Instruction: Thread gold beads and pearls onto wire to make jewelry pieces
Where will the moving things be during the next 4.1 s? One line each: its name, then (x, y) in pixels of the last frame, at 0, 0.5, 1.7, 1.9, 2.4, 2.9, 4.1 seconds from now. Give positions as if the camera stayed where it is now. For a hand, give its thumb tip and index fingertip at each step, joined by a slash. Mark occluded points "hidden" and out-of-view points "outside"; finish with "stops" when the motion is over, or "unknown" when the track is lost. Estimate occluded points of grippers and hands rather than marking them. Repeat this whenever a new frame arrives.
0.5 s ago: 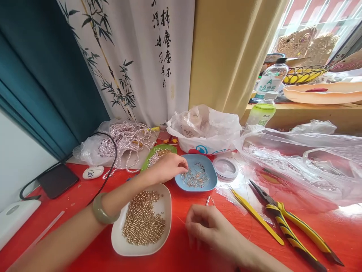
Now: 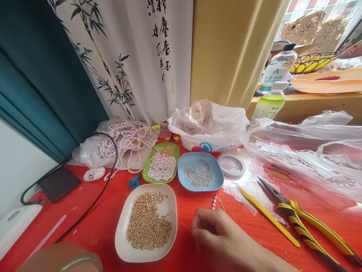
right hand: (198, 236)/(199, 241) (203, 242)/(200, 246) (204, 238)/(201, 243) (203, 238)/(201, 243) (219, 183)/(218, 193) (199, 199)/(203, 212) (202, 203)/(207, 214)

